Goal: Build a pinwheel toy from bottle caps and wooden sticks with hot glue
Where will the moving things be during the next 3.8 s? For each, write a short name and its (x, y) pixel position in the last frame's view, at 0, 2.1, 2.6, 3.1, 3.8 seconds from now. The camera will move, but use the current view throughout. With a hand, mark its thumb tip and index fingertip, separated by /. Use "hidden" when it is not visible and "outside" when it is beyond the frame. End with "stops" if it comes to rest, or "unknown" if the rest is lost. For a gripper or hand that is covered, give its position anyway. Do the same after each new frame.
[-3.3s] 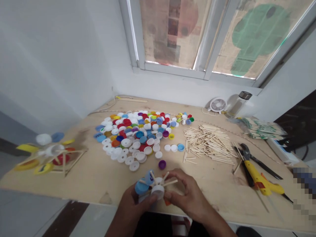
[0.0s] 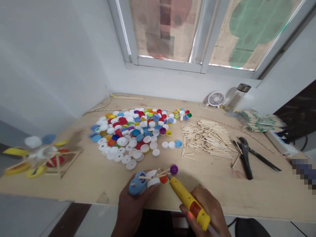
bottle cap and stick pinwheel: (152, 179) (144, 173) (144, 174) (147, 176) (149, 177)
yellow hot glue gun: (189, 201) (257, 176) stops
purple bottle cap: (174, 169) (174, 169) (174, 169) (168, 171) (165, 173)
left hand: (156, 183)/(149, 174) (146, 176)/(140, 172) (146, 177)/(142, 172) (150, 178)/(146, 172) (151, 179)/(147, 171)

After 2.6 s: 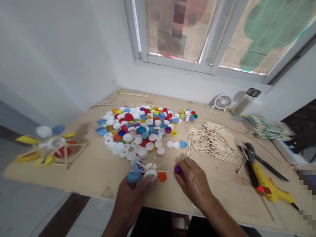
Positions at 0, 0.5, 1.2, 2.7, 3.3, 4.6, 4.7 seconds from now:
purple bottle cap: (178, 170) (173, 171) (170, 174) (167, 172) (166, 173) (168, 173) (169, 175)
right hand: (179, 174)/(176, 167) (173, 176)/(169, 167) (169, 177)/(165, 173) (169, 177)/(166, 172) (168, 178)/(165, 176) (218, 193)/(218, 199) (211, 191)/(207, 191)

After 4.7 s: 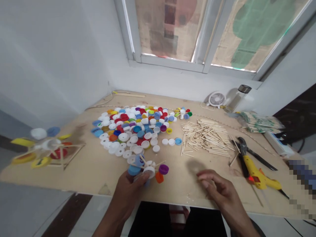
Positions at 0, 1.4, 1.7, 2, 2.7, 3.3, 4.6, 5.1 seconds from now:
bottle cap and stick pinwheel: (149, 171) (153, 174) (163, 192) (162, 192) (148, 179) (148, 173) (158, 170) (156, 171)
purple bottle cap: (163, 169) (168, 174) (175, 196) (173, 196) (157, 187) (157, 179) (167, 177) (165, 176)
light blue bottle cap: (178, 141) (178, 141) (178, 141) (178, 141) (178, 141) (180, 144) (184, 177) (184, 177)
left hand: (150, 172)/(149, 167) (156, 176)/(153, 169) (165, 199)/(162, 181) (164, 201)/(161, 180) (150, 182)/(150, 176) (150, 173)/(148, 167) (160, 171)/(156, 166) (157, 171)/(155, 166)
right hand: (202, 181)/(199, 182) (213, 224)/(206, 198) (175, 204)/(171, 187) (170, 199)/(166, 185) (163, 178)/(162, 166) (180, 145)/(179, 143) (274, 188)/(269, 176) (264, 184)/(257, 172)

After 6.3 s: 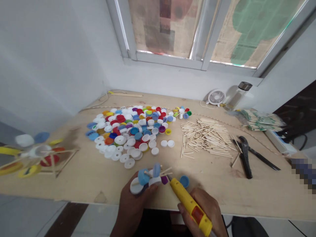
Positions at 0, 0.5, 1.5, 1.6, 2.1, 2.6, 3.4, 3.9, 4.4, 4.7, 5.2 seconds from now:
bottle cap and stick pinwheel: (154, 180) (153, 179) (149, 180) (150, 179) (151, 177) (151, 177) (153, 179) (154, 180) (156, 181) (156, 182) (165, 188)
yellow hot glue gun: (191, 205) (189, 203) (213, 190) (235, 182) (260, 172) stops
purple bottle cap: (164, 180) (164, 180) (161, 181) (162, 180) (164, 179) (163, 180) (164, 181) (164, 183) (165, 184) (165, 186) (170, 202)
light blue bottle cap: (184, 181) (184, 181) (184, 181) (184, 181) (184, 181) (184, 181) (186, 176) (173, 176) (172, 178) (173, 180) hidden
left hand: (159, 182)/(153, 175) (158, 181)/(152, 174) (155, 180)/(151, 174) (154, 179)/(149, 174) (156, 177)/(151, 177) (155, 179)/(150, 176) (155, 180)/(151, 175) (156, 183)/(153, 175) (157, 184)/(154, 179) (158, 184)/(155, 182) (167, 194)/(160, 172)
right hand: (182, 207)/(191, 213) (182, 204)/(192, 212) (202, 193)/(208, 199) (228, 182)/(229, 182) (262, 173)/(257, 171) (268, 180)/(259, 167) (189, 183)/(186, 177) (176, 182)/(174, 175) (175, 184)/(173, 177) (176, 186)/(174, 172) (168, 191)/(170, 188)

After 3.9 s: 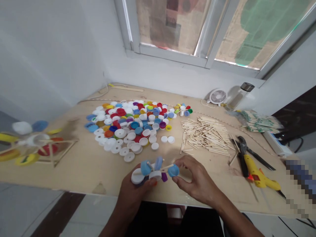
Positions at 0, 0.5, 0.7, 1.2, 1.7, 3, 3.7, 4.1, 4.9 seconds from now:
bottle cap and stick pinwheel: (155, 174) (156, 175) (156, 176) (165, 182) (153, 182) hidden (132, 177) (150, 174) (159, 169)
purple bottle cap: (164, 177) (165, 178) (165, 180) (170, 195) (154, 198) hidden (139, 187) (156, 184) (164, 180)
light blue bottle cap: (173, 170) (172, 173) (173, 174) hidden hidden hidden (151, 180) (166, 179) (172, 176)
yellow bottle cap: hidden hidden hidden hidden hidden (144, 144) (171, 163) (191, 181) (191, 181)
left hand: (157, 176)/(153, 169) (157, 178)/(154, 173) (159, 178)/(155, 175) (167, 188)/(161, 166) (153, 187)/(150, 178) unknown
right hand: (176, 177)/(174, 170) (175, 179)/(173, 172) (175, 180)/(174, 167) (169, 185)/(170, 182) (159, 186)/(159, 176) (146, 144)/(147, 143) (169, 165)/(166, 163) (188, 172)/(185, 174) (209, 184)/(203, 169)

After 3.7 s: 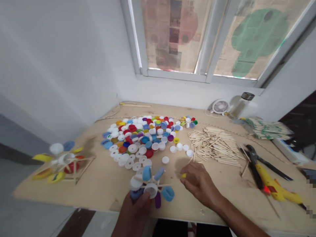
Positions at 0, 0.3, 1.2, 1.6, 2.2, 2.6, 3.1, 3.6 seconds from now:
bottle cap and stick pinwheel: (151, 190) (166, 186) (174, 182) stops
yellow hot glue gun: (271, 184) (271, 184) (271, 184) (271, 185) (270, 201) (210, 209) (206, 206) (207, 204)
purple bottle cap: (157, 200) (173, 197) (179, 193) (177, 193) (177, 188) stops
light blue bottle cap: (168, 194) (182, 192) (188, 189) (186, 188) (185, 180) stops
yellow bottle cap: (184, 176) (206, 195) stops
left hand: (151, 190)/(149, 185) (168, 187)/(166, 182) (177, 183)/(172, 180) (175, 183)/(171, 179) (177, 182)/(170, 180) (179, 184)/(169, 177) stops
right hand: (183, 177)/(180, 175) (202, 185)/(199, 187) (225, 198)/(216, 181) (282, 199)/(274, 183) (262, 205)/(256, 198) (204, 210)/(206, 209) (202, 207)/(208, 214) (204, 206)/(208, 211)

